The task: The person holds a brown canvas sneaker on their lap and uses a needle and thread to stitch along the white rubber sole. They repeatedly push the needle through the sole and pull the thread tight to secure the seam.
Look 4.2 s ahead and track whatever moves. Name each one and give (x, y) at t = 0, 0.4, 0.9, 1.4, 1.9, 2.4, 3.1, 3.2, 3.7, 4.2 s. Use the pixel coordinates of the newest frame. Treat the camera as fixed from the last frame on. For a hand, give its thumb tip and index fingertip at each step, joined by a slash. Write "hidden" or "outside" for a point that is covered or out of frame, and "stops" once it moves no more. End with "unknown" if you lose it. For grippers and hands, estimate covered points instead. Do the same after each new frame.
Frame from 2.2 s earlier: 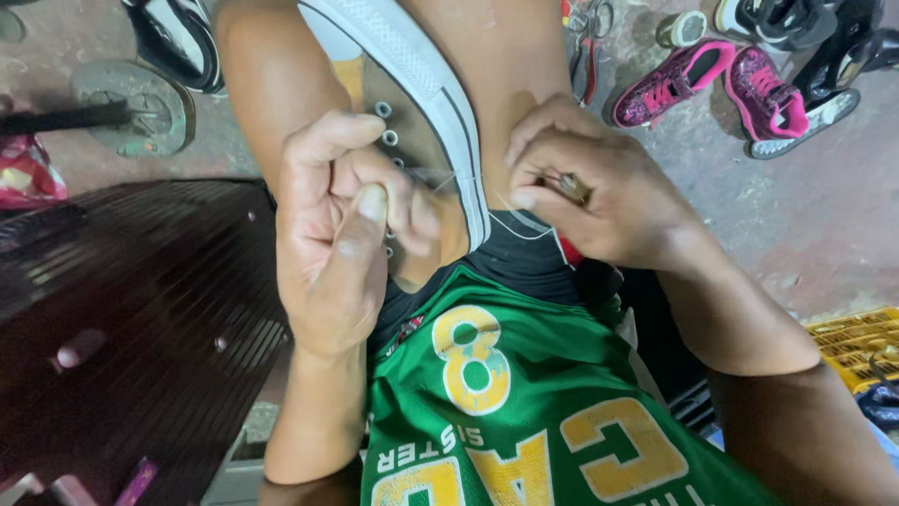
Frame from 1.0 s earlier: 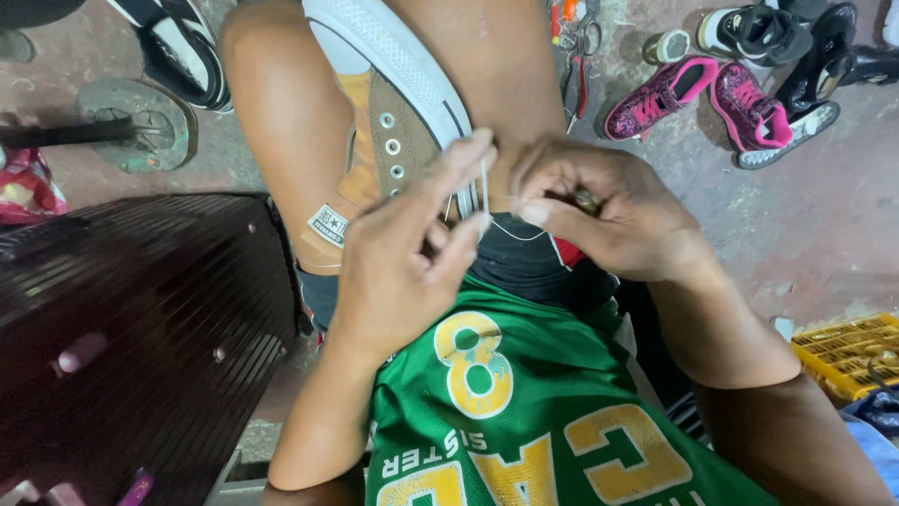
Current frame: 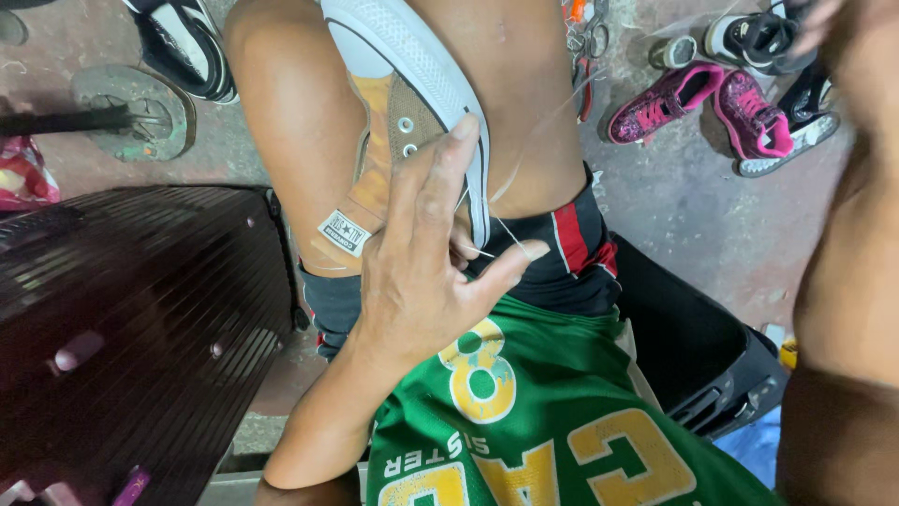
brown canvas sneaker: (407, 134) (416, 129) (421, 157) (420, 152) (421, 139) (415, 146) (418, 147) (418, 147) (424, 148) (416, 132)
wooden-handled stitching awl: hidden hidden (534, 207) (522, 191) (523, 190) (556, 208) (579, 184) (568, 185) (511, 191) (461, 185)
white thread: (503, 197) (502, 169) (499, 189) (503, 174) (500, 159) (504, 176) (510, 186) (516, 182) (517, 130) (518, 111)
left hand: (536, 252)/(459, 128) (527, 238)/(462, 135) (368, 282)/(350, 293) (231, 311)/(232, 330) (408, 224)/(415, 227) (407, 234)/(408, 251) (404, 244)/(404, 227) (410, 238)/(411, 233) (416, 226)/(417, 228) (423, 230)/(423, 231)
right hand: (786, 28)/outside (545, 212)/(534, 178) (470, 250)/(506, 154) (449, 209)/(500, 140) (465, 211)/(500, 125) (507, 252)/(530, 103) (539, 184)/(554, 196) (557, 174)/(561, 187) (471, 190)/(490, 193) (426, 159)/(452, 173)

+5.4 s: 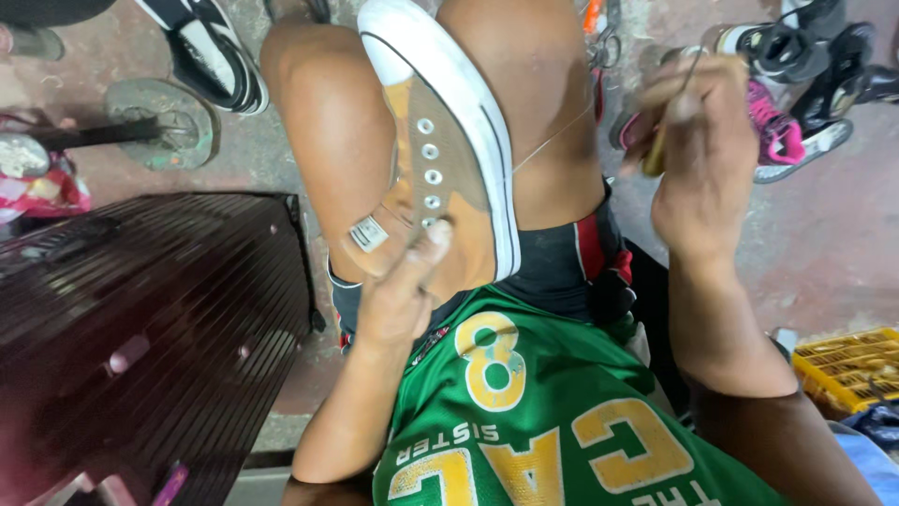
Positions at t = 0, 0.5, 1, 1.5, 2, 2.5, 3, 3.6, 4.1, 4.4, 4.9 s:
brown canvas sneaker: (442, 157) (438, 161) (445, 161) (446, 164) (447, 155) (454, 146) (449, 155) (504, 146) (472, 160) (471, 162) (455, 167)
wooden-handled stitching awl: (663, 134) (539, 186) (562, 226) (562, 224) hidden hidden hidden (624, 161) (610, 176) (547, 190) (540, 191)
white thread: (548, 143) (546, 147) (550, 141) (550, 141) (550, 141) (550, 141) (550, 141) (422, 266) (359, 271) stops
left hand: (437, 236)/(433, 195) (425, 247)/(413, 199) (442, 254)/(430, 204) (457, 262)/(449, 218) (474, 262)/(463, 199) (485, 236)/(476, 200) (454, 301)/(443, 278) (418, 286)/(386, 256) (419, 285)/(434, 265) (466, 244)/(471, 234) (463, 244)/(460, 228)
right hand: (691, 112)/(656, 109) (539, 192)/(524, 176) (538, 209)/(515, 180) (549, 211)/(519, 178) (557, 230)/(525, 185) (542, 204)/(518, 169) (542, 184)/(539, 177) (592, 164)/(592, 154) (576, 175)/(567, 169) (560, 198)/(550, 185) (543, 198)/(544, 189)

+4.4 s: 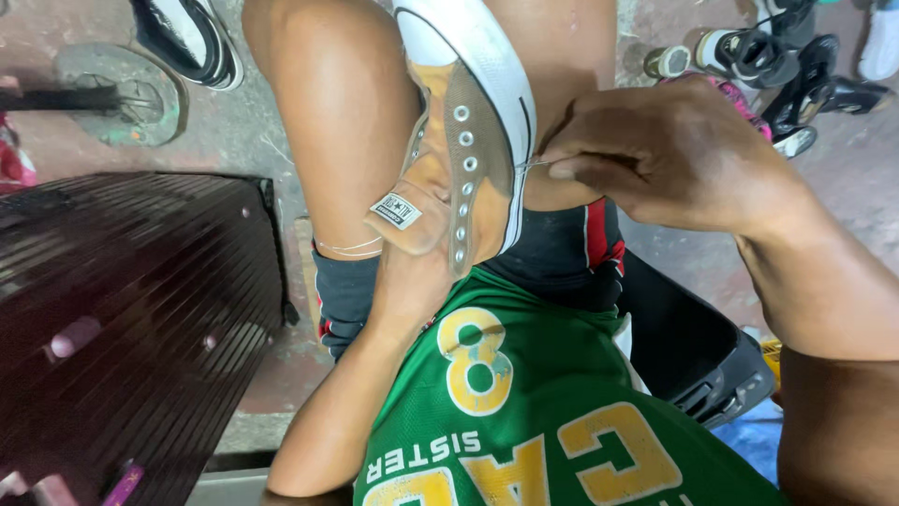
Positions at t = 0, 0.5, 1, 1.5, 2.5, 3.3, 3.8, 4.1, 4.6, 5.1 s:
brown canvas sneaker: (464, 141) (446, 145) (444, 145) (449, 142) (440, 149) (441, 149) (447, 146) (464, 137) (465, 132) (454, 136)
wooden-handled stitching awl: (551, 163) (542, 165) (535, 167) (528, 168) hidden (535, 174) (561, 178) (576, 181) (600, 185) (597, 167)
white thread: (351, 249) (346, 252) (556, 122) (550, 133) (545, 132) (531, 158) (533, 187) (532, 154) (514, 190) (527, 193)
left hand: (456, 227)/(461, 217) (452, 228)/(449, 210) (445, 248)/(448, 239) (445, 240)/(449, 232) (441, 250)/(447, 242) (439, 248)/(443, 236) (363, 279)/(351, 263) (521, 232)/(512, 203) (496, 208)/(493, 182) (508, 203)/(513, 175)
right hand: (564, 172)/(554, 158) (548, 170)/(549, 161) (538, 188)/(538, 178) (537, 177)/(563, 159) (559, 197)/(540, 170) (543, 192)/(584, 175) (592, 186)/(623, 178) (585, 182)/(606, 173) (544, 202)/(547, 201) (557, 195)/(557, 211)

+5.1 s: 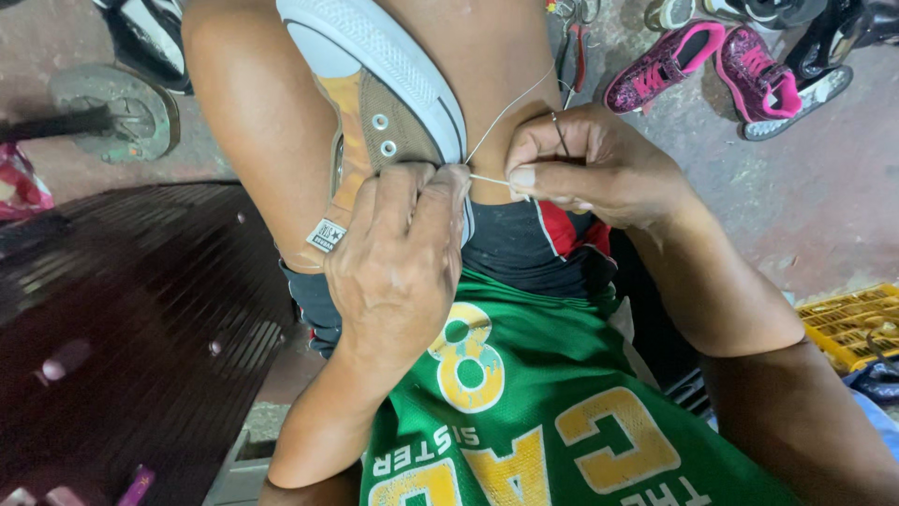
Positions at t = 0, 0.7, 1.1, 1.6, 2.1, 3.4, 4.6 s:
wooden-handled stitching awl: (562, 143) (562, 134) (563, 133) (566, 133) (563, 132) hidden (574, 170)
white thread: (489, 179) (490, 176) (490, 177) (487, 174) (495, 173) (469, 166) (506, 166)
left hand: (457, 195)/(456, 165) (466, 193)/(460, 168) (474, 192)/(464, 168) (459, 194)/(456, 177) (482, 194)/(481, 168) (498, 216)/(394, 110) (309, 269)/(269, 225)

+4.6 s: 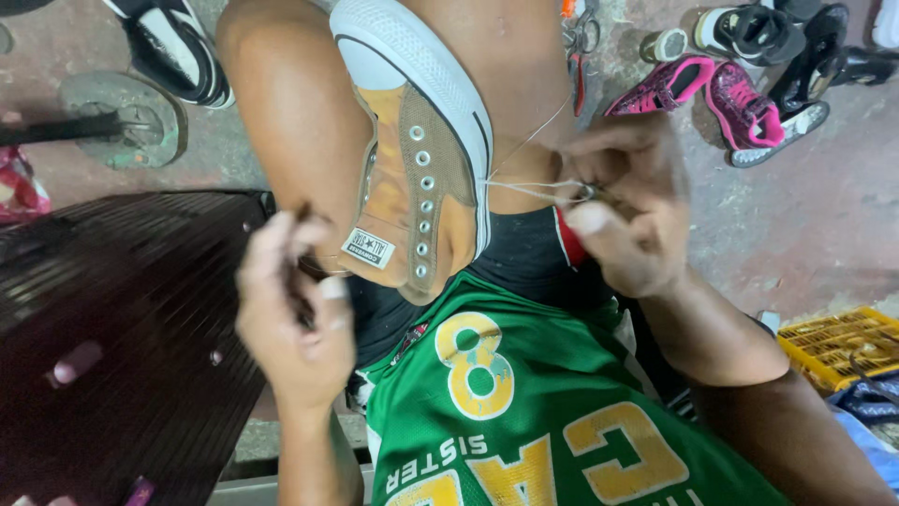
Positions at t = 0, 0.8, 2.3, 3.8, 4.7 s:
brown canvas sneaker: (421, 152) (419, 169) (420, 156) (408, 125) (409, 160)
wooden-handled stitching awl: (587, 191) (513, 187) (552, 191) hidden (540, 207)
white thread: (523, 186) (493, 178) (531, 160) (314, 228) (520, 126)
left hand: (334, 276)/(297, 233) (311, 309)/(311, 306) (422, 225)/(421, 210) (429, 227)/(431, 207) (398, 250)/(390, 213)
right hand: (574, 209)/(590, 142) (450, 208)/(486, 130) (556, 151)/(554, 161) (424, 93)/(449, 101) (505, 191)/(509, 177)

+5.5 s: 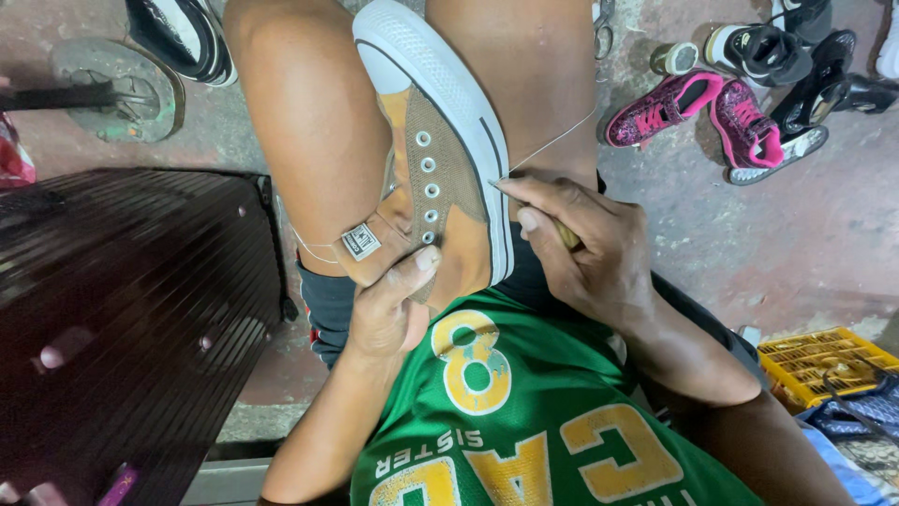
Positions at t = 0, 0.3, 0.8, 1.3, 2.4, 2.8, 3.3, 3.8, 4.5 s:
brown canvas sneaker: (438, 162) (439, 162) (441, 160) (443, 151) (461, 159) (465, 157) (438, 167) (445, 168) (443, 193)
wooden-handled stitching awl: (559, 229) (563, 233) hidden hidden (578, 171) (582, 163) (575, 178) hidden hidden
white thread: (548, 145) (548, 145) (548, 145) (548, 145) (321, 280) (293, 263) (361, 295) (327, 259) (326, 265)
left hand: (427, 262)/(422, 213) (429, 261)/(424, 217) (466, 270)/(463, 207) (492, 260)/(485, 235) (242, 310)/(256, 324) (379, 292)/(337, 260) (355, 312)/(370, 306) (437, 252)/(436, 246) (442, 255)/(435, 241)
right hand: (529, 208)/(512, 179) (533, 209)/(511, 179) (552, 206)/(519, 171) (547, 201)/(524, 183) (553, 170)/(550, 162) (554, 166)/(558, 159) (543, 181)/(532, 172) (527, 211)/(537, 201) (531, 211)/(535, 201)

